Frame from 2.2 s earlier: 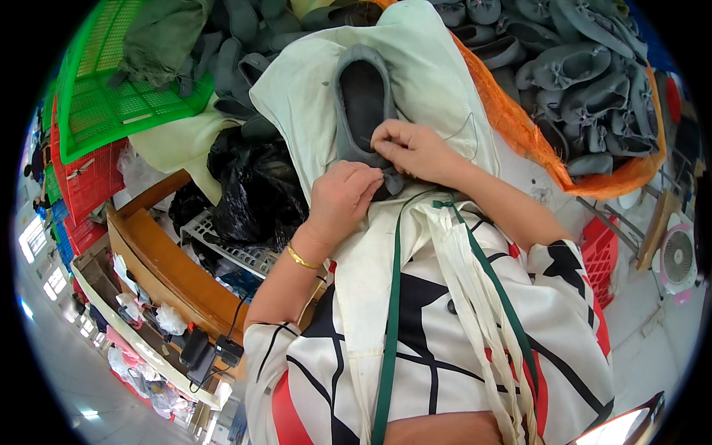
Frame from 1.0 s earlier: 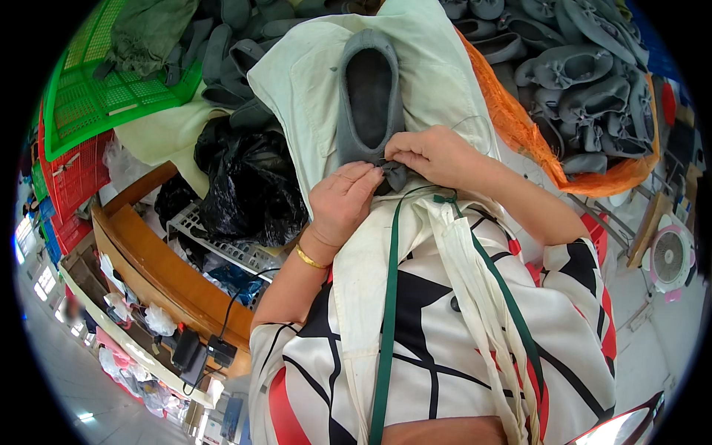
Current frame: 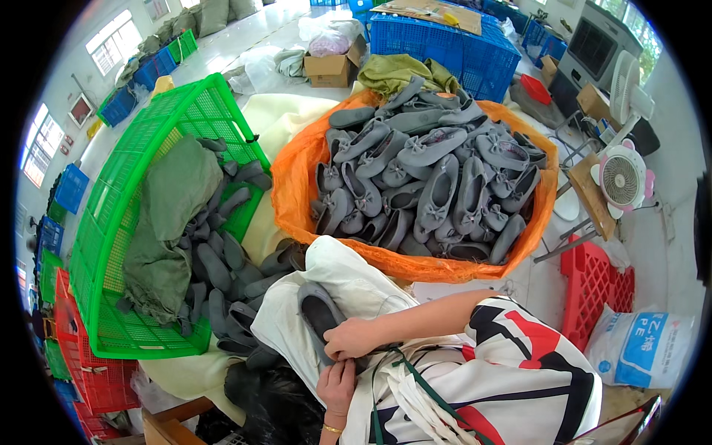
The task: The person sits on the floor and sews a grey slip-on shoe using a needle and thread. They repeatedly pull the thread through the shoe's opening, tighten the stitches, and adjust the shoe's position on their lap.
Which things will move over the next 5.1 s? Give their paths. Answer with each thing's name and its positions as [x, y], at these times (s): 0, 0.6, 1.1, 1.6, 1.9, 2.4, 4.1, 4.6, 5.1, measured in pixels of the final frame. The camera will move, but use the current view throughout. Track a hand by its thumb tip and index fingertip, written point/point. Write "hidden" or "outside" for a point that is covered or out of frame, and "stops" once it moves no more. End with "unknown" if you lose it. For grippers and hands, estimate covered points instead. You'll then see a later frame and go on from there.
sewing needle with thread: [327, 347] [323, 308] [391, 163] [348, 352] [350, 353] [349, 354] hidden [334, 344] [333, 334]
right hand: [342, 360]/[342, 355] [319, 302]/[323, 307] [375, 150]/[377, 160] [356, 348]/[354, 347] [361, 351]/[357, 351] [362, 353]/[357, 352] unknown

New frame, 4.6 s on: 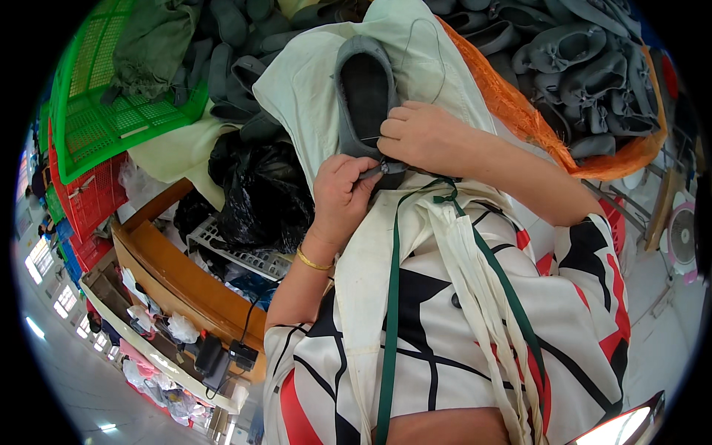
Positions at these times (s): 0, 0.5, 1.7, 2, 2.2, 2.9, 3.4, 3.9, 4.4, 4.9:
grey slip-on shoe with bow: [366, 106] [365, 107] [341, 126] [346, 119] [347, 120] [343, 118] [346, 117] stops
sewing needle with thread: [372, 138] [375, 123] [482, 85] [394, 51] [324, 72] [358, 94] [370, 33] [414, 61] [484, 123] [351, 88]
left hand: [377, 174]/[373, 165] [377, 167]/[373, 161] [304, 75]/[306, 60] [316, 88]/[295, 90] [330, 106]/[309, 98] [327, 108]/[319, 107] [314, 85]/[315, 97] [313, 86]/[310, 96] [339, 95]/[318, 93] [324, 86]/[306, 94]
right hand: [402, 152]/[396, 149] [384, 124]/[392, 122] [492, 80]/[501, 79] [403, 62]/[401, 49] [343, 89]/[337, 72] [349, 116]/[365, 108] [377, 11]/[370, 38] [422, 52]/[431, 86] [493, 129]/[489, 121] [364, 97]/[361, 100]

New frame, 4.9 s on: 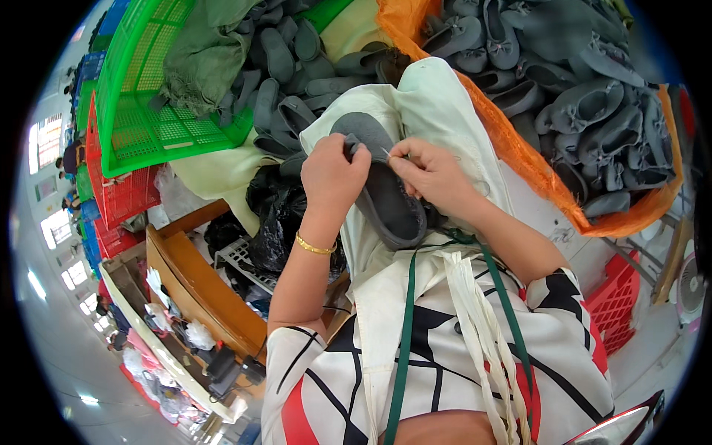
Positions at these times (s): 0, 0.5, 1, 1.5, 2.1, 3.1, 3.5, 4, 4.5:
sewing needle with thread: [386, 154] [371, 166] [369, 164] [362, 161] [362, 160] [341, 117] [636, 110] [398, 132] [358, 101]
left hand: [363, 147]/[347, 151] [354, 155]/[352, 155] [353, 154]/[351, 156] [347, 154]/[347, 158] [347, 153]/[349, 158] [355, 151]/[356, 156] [358, 149]/[358, 153] [364, 164]/[356, 149] [369, 163]/[352, 147]
right hand: [396, 163]/[393, 164] [384, 171]/[381, 167] [380, 167]/[377, 162] [375, 164]/[372, 160] [376, 163]/[373, 159] [348, 124]/[352, 128] [640, 113]/[639, 115] [409, 143]/[407, 138] [360, 92]/[356, 115]

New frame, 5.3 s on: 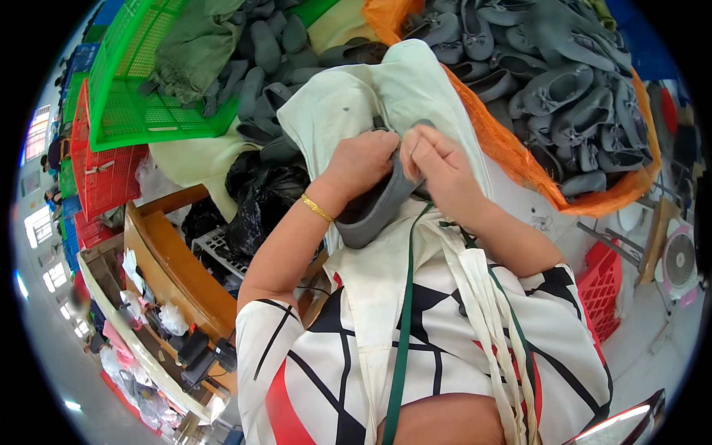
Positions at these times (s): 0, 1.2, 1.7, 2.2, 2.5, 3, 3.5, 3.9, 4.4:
grey slip-on shoe with bow: [384, 195] [397, 189] [391, 191] [397, 181] [396, 180] [395, 182] [396, 179] [401, 180] [392, 185]
sewing needle with thread: [414, 147] [404, 145] [392, 152] [580, 109] [577, 109] [617, 130] [443, 144] [427, 157] [396, 144]
left hand: [389, 157]/[386, 147] [399, 168]/[394, 172] [392, 159]/[392, 162] [379, 159]/[382, 163] [395, 157]/[374, 164] [401, 148]/[386, 141] [388, 143]/[379, 142] [393, 147]/[394, 155] [384, 151]/[385, 155]
right hand: [413, 136]/[409, 155] [424, 158]/[420, 154] [402, 146]/[403, 145] [580, 103]/[577, 106] [578, 106]/[574, 107] [623, 125]/[621, 125] [449, 153]/[451, 146] [427, 168]/[428, 161] [412, 152]/[413, 150]

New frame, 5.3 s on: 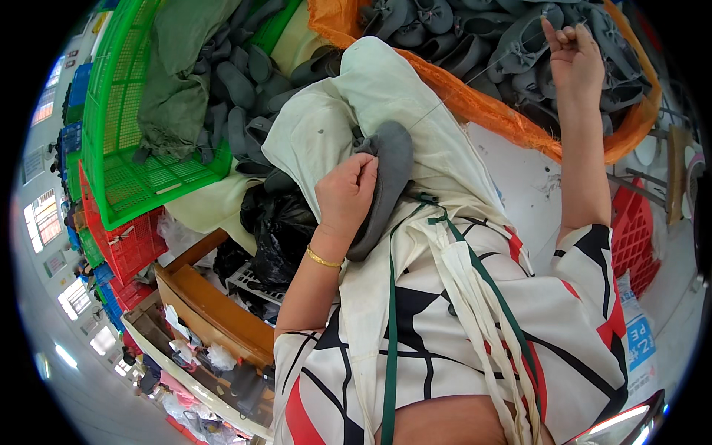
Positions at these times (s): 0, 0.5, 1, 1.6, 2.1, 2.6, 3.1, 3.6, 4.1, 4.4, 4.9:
grey slip-on shoe with bow: [384, 189] [378, 191] [382, 191] [375, 190] [376, 193] [376, 196] [373, 196] [384, 191] [374, 166] [366, 176] [370, 167]
sewing needle with thread: [576, 28] [581, 5] [499, 61] [394, 148] [412, 158] [390, 137] [386, 139] [412, 139] [427, 121] [419, 129] [422, 124]
black thread snips: hidden hidden hidden hidden [436, 167] [394, 146] [393, 150] [409, 199] stops
left hand: [374, 164]/[372, 164] [374, 157]/[370, 162] [377, 152]/[374, 153] [366, 145]/[367, 147] [368, 145]/[370, 148] [369, 148]/[371, 152] [369, 148]/[371, 152] [391, 187]/[384, 190] [385, 192]/[384, 183] [379, 185]/[381, 172] [377, 184]/[383, 163]
right hand: [573, 27]/[571, 36] [588, 6]/[588, 16] unknown

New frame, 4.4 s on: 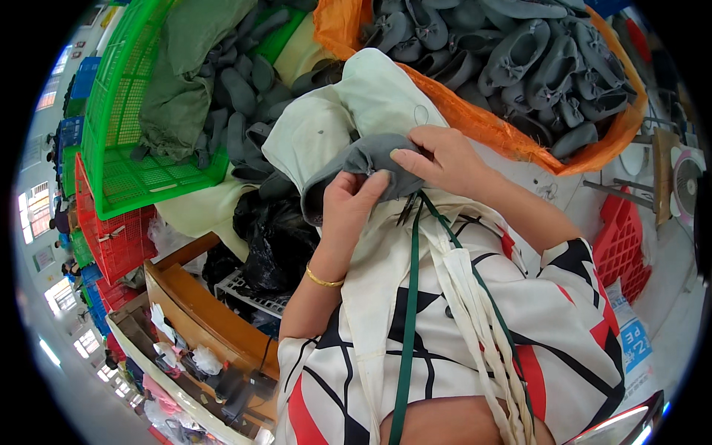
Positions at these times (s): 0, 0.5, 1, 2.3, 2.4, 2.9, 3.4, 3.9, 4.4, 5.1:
grey slip-on shoe with bow: [365, 169] [369, 163] [400, 105] hidden hidden hidden hidden hidden hidden hidden
sewing needle with thread: [416, 127] [419, 124] hidden [410, 146] [402, 153] [381, 158] [395, 154] [379, 190] [376, 193] [382, 194]
small grey fabric bow: hidden hidden hidden [387, 179] [386, 171] [368, 172] [366, 186] [369, 196] [372, 201] [378, 201]
left hand: [377, 178]/[379, 167] [375, 179]/[381, 160] [388, 143]/[378, 131] [386, 181]/[388, 169] [382, 174]/[380, 165] [370, 176]/[373, 170] [362, 192]/[359, 178] [363, 202]/[361, 186] [368, 207]/[366, 191] [376, 208]/[372, 194]
right hand: [398, 158]/[424, 154] [401, 150]/[417, 153] [446, 107]/[443, 120] [416, 156]/[411, 148] [411, 158]/[405, 146] [385, 162]/[392, 160] [394, 163]/[389, 155] [398, 191]/[388, 189] [391, 195]/[381, 193] [396, 197]/[389, 201]

